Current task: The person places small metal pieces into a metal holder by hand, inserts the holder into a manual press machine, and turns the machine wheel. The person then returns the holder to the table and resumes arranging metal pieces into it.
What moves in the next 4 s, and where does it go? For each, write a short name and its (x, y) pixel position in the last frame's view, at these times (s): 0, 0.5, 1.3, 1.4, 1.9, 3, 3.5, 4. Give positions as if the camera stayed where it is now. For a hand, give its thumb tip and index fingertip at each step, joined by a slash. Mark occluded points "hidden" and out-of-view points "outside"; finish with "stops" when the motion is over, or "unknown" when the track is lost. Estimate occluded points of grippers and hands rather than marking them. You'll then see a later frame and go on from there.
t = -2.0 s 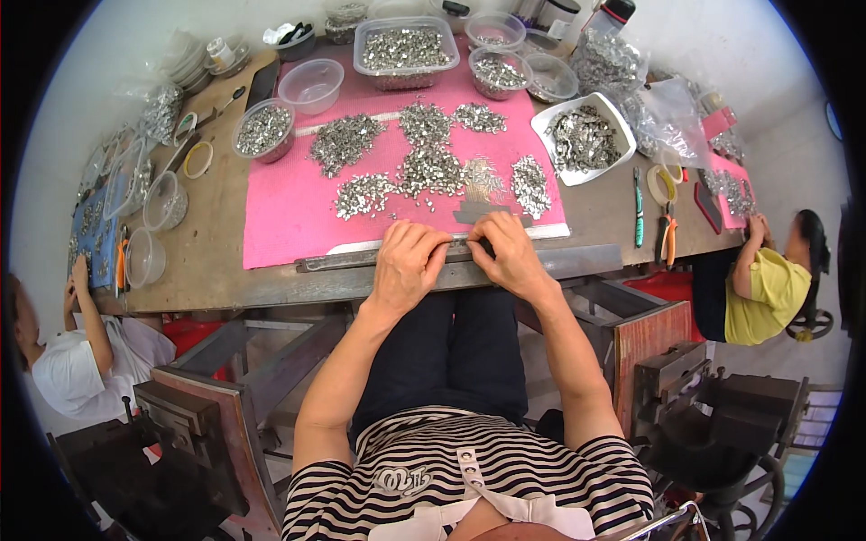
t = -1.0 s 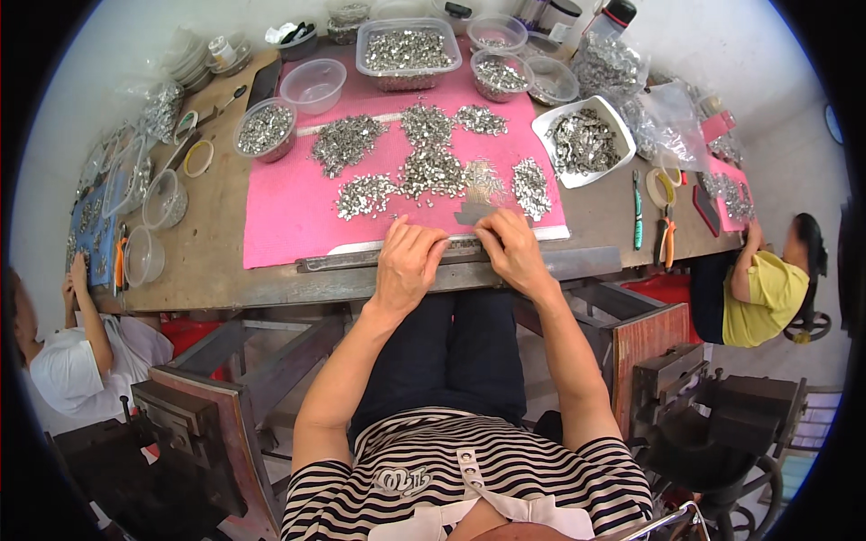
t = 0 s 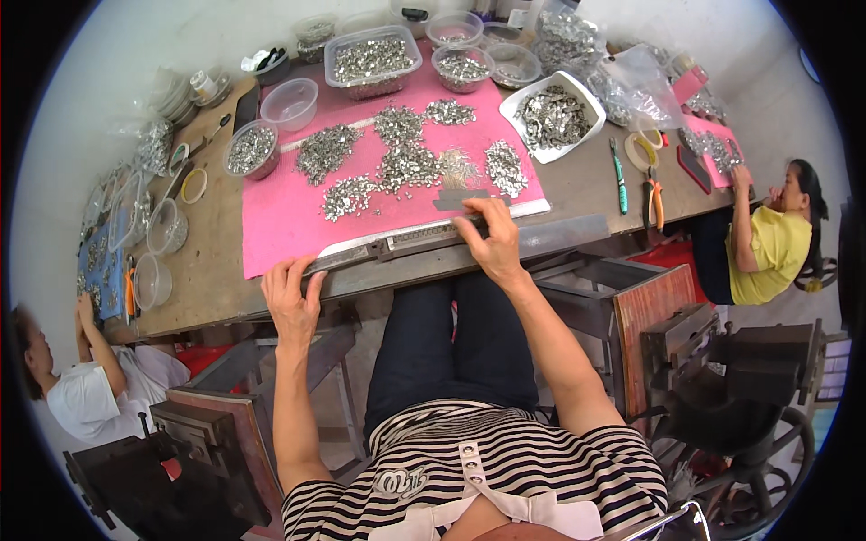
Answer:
slotted metal holder: (425, 239) (448, 237) (440, 238) (438, 238) (436, 239) stops
flat metal bar: (341, 258) (432, 241) stops
left hand: (321, 276)/(308, 255) (432, 245)/(431, 220) (436, 252)/(429, 225) stops
right hand: (456, 221)/(466, 206) (486, 233)/(488, 214) (498, 203)/(497, 195) (496, 205)/(494, 198) (486, 215)/(481, 207) (463, 238)/(462, 231) (461, 238)/(460, 230) (470, 267)/(475, 230)

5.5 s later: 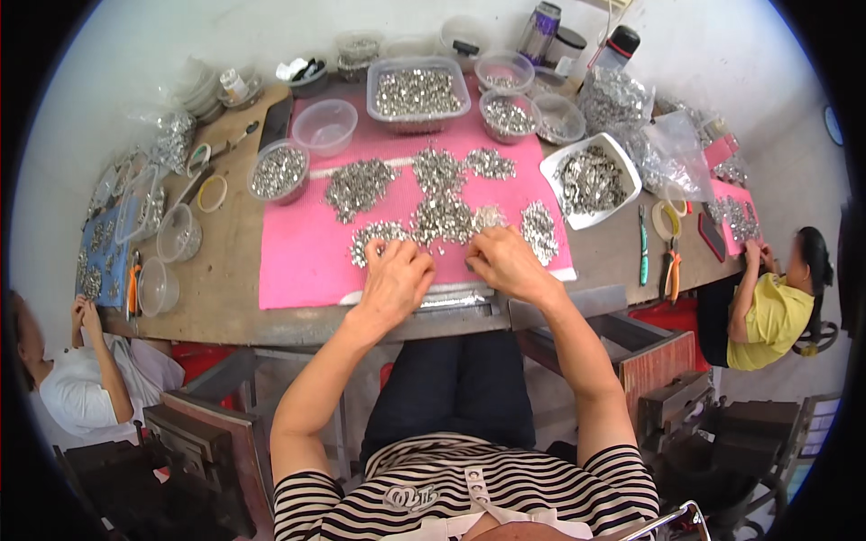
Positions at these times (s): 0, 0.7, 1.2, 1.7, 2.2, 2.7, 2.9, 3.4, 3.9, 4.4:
flat metal bar: (447, 304) (447, 304) (456, 301) (465, 297) (453, 301) (452, 304) (452, 304) (454, 306) (452, 302) hidden
left hand: (431, 272)/(427, 268) (432, 274)/(432, 270) (458, 293)/(457, 290) (465, 293)/(464, 289) (469, 304)/(466, 290) (455, 309)/(455, 288) (454, 309)/(453, 288) (455, 310)/(454, 290) (454, 307)/(453, 286) (460, 308)/(459, 296)
right hand: (471, 256)/(475, 253) (469, 275)/(472, 269) (478, 298)/(481, 292) (496, 291)/(495, 282) (478, 183)/(477, 177) (472, 181)/(474, 179) (474, 185)/(476, 181) (474, 187)/(478, 182) (477, 290)/(483, 286) (471, 302)/(476, 298)

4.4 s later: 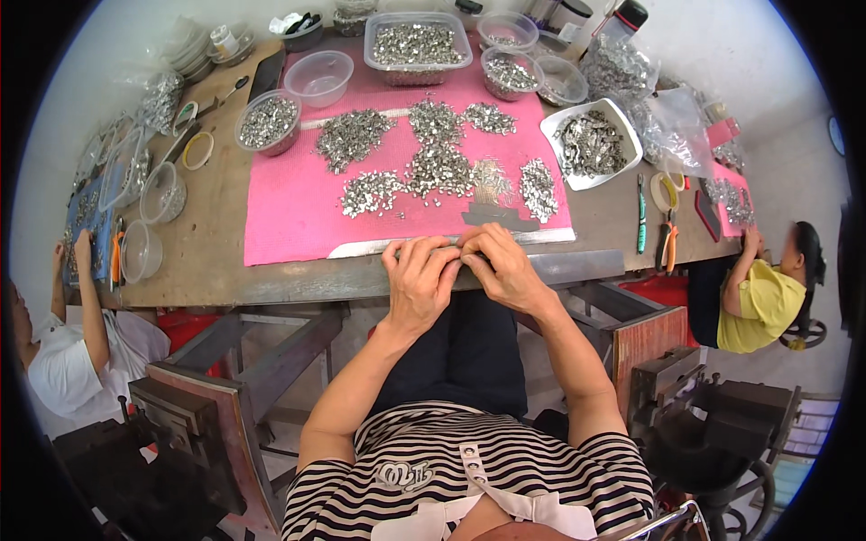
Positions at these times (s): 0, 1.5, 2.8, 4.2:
thin gray metal strip: hidden (492, 213) (468, 238) (464, 245)
left hand: (455, 264)/(453, 251) (474, 228)/(473, 214) (446, 245)/(444, 239) (458, 249)/(455, 244)
right hand: (466, 257)/(472, 253) (504, 227)/(507, 218) (488, 226)/(492, 225) (478, 256)/(477, 250)

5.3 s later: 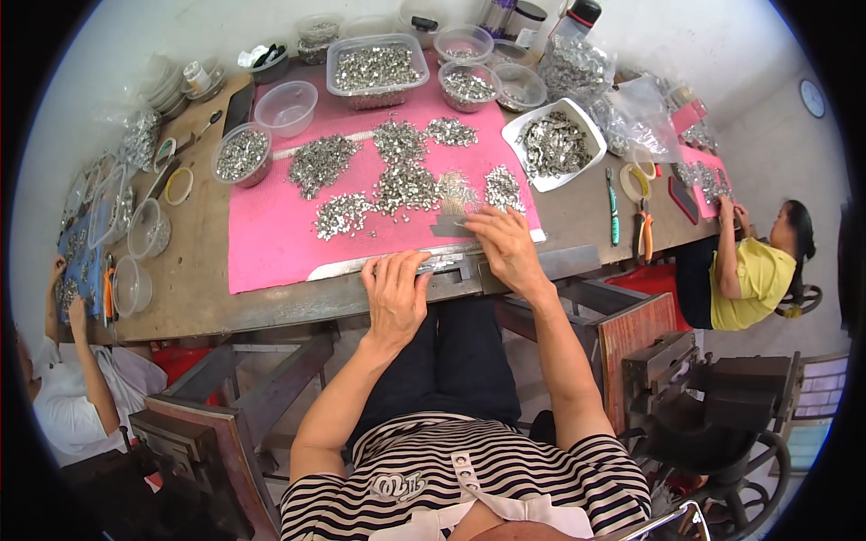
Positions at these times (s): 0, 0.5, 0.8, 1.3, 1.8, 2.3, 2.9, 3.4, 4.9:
slotted metal holder: (428, 268) (428, 269) (427, 269) (427, 269) (427, 268) (427, 268) (410, 269) stops
flat metal bar: (425, 269) (424, 269) (424, 269) (423, 268) (423, 268) (413, 271) (401, 274) stops
right hand: (480, 237)/(471, 226) (463, 224)/(456, 218) (463, 226)/(457, 221) (462, 237)/(464, 233) (446, 261)/(449, 256) (448, 261)/(449, 256) (439, 255)/(438, 248) (391, 237)/(385, 231) (428, 253)/(422, 246)

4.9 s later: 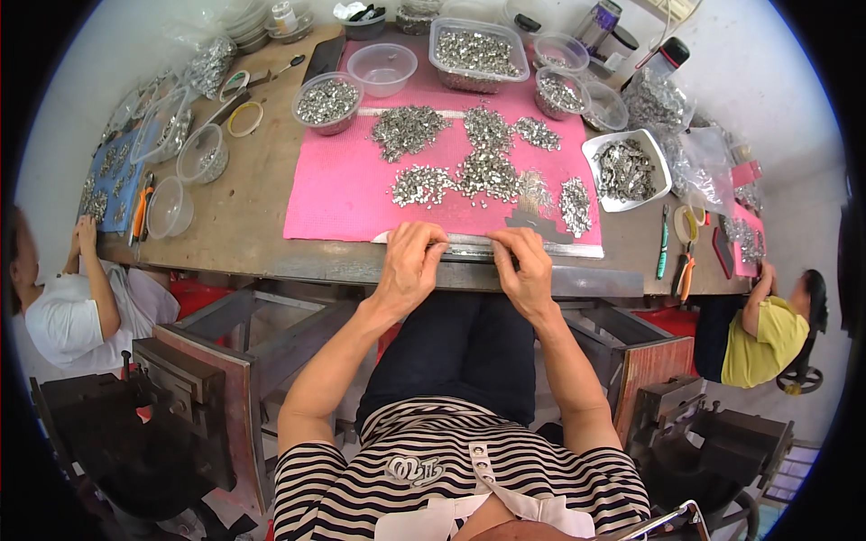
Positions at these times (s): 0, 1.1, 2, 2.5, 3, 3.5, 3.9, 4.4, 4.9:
left hand: (441, 245)/(442, 241) (426, 179)/(419, 159) (393, 135)/(391, 131) (394, 138)/(393, 135) (455, 216)/(456, 210) (442, 212)/(440, 206) (448, 210)/(446, 206) (445, 236)/(444, 232) (458, 250)/(458, 244)
right hand: (496, 241)/(493, 233) (455, 155)/(452, 149) (433, 148)/(437, 143) (439, 148)/(443, 146) (485, 223)/(491, 223) (479, 231)/(484, 226) (487, 245)/(493, 242) (477, 252)/(481, 249) (476, 223)/(479, 218)

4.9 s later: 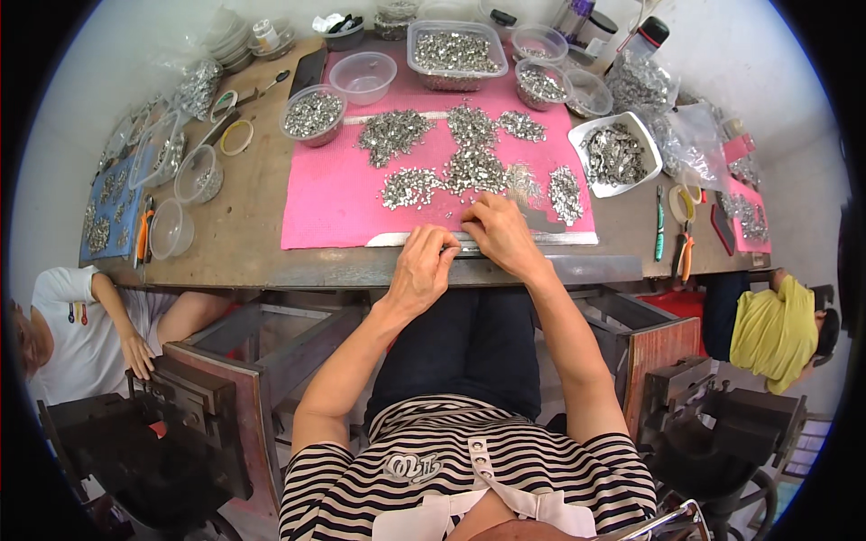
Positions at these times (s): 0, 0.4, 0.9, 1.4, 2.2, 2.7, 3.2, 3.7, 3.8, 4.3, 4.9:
slotted metal holder: (463, 250) (467, 250) (463, 249) (461, 248) (465, 250) (472, 249) (480, 248) (477, 251) (477, 251) (472, 251) (469, 250)
left hand: (451, 249)/(450, 243) (454, 251)/(454, 245) (448, 227)/(443, 217) (448, 211)/(443, 208) (449, 212)/(445, 205) (451, 224)/(452, 221) (465, 247)/(465, 243) (463, 244)/(462, 235) (441, 210)/(439, 199) (395, 157)/(390, 153) (396, 157)/(398, 152)
right hand: (467, 221)/(470, 216) (464, 219)/(468, 214) (479, 246)/(483, 243) (473, 251)/(476, 248) (423, 163)/(427, 161) (426, 162)/(425, 162) (486, 201)/(491, 202) (495, 223)/(500, 219) (495, 223)/(501, 219) (488, 243)/(493, 242) (483, 246)/(487, 244)

